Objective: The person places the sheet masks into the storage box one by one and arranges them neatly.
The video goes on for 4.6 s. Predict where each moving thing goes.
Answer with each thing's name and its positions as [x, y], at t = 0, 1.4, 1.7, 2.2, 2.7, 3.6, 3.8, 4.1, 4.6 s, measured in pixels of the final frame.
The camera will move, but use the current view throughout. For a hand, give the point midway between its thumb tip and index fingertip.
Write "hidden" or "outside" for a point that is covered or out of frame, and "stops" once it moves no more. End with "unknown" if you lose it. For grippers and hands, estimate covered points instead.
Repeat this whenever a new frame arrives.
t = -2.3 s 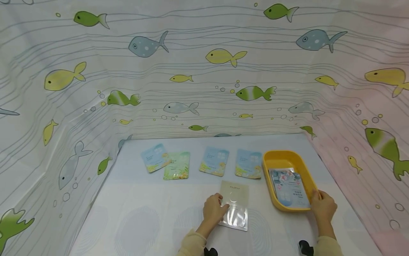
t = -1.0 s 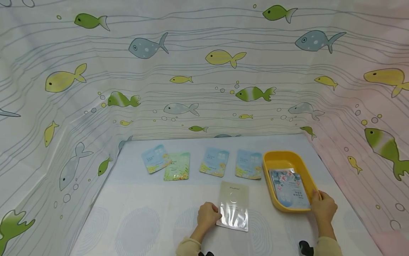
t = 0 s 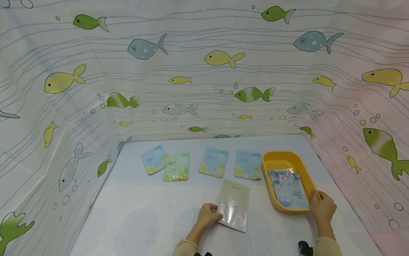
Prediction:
beige and silver sheet mask: [233, 205] [257, 185] [262, 182] [270, 181] [275, 182] [281, 184] [283, 184] [287, 185] [290, 185]
left hand: [216, 215] [243, 194] [248, 191] [260, 189] [267, 191] [275, 198] [275, 198] [277, 196] [280, 199]

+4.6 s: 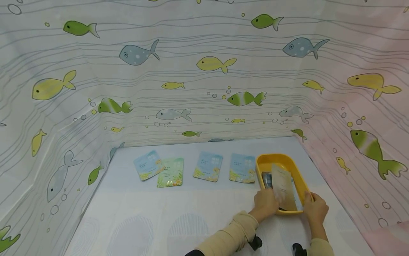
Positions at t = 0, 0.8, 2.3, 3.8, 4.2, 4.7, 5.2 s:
left hand: [274, 201] [273, 206] [221, 186] [143, 181] [138, 182] [138, 183] [138, 186]

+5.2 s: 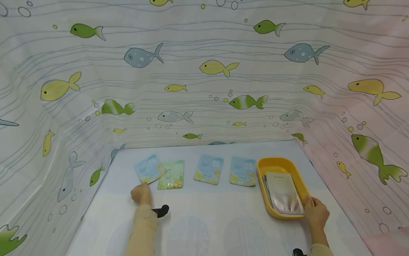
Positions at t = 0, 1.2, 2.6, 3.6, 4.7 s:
light blue sheet mask: [150, 169] [155, 190] [157, 198] [173, 190] [228, 175]
left hand: [140, 187] [147, 209] [142, 217] [157, 208] [212, 185]

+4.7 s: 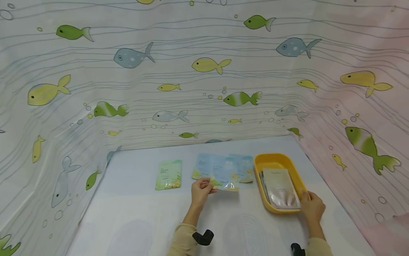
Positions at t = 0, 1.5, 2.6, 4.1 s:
light blue sheet mask: [225, 173] [279, 182] [281, 189] [281, 189]
left hand: [208, 183] [265, 186] [251, 186] [154, 185]

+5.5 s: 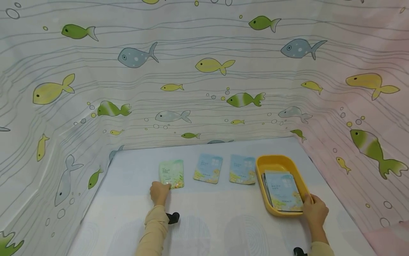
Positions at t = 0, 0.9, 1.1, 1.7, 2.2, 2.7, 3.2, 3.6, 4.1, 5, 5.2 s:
light green sheet mask: [171, 174] [172, 175] [174, 173] [191, 165] [211, 159] [234, 161] [255, 166] [272, 173] [279, 183] [283, 189] [282, 190]
left hand: [161, 187] [157, 186] [159, 184] [178, 178] [198, 172] [218, 169] [239, 174] [256, 182] [267, 187] [269, 192] [256, 188]

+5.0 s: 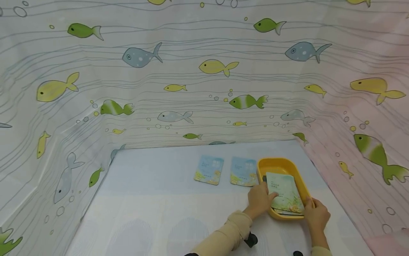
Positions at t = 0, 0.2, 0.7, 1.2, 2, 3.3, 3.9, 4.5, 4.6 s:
light blue sheet mask: [209, 170] [209, 170] [209, 170] [209, 170] [205, 173] [203, 182] [212, 176] [243, 176] [247, 176]
left hand: [270, 195] [258, 190] [224, 180] [196, 179] [194, 184] [192, 190] [201, 186] [227, 184] [232, 185]

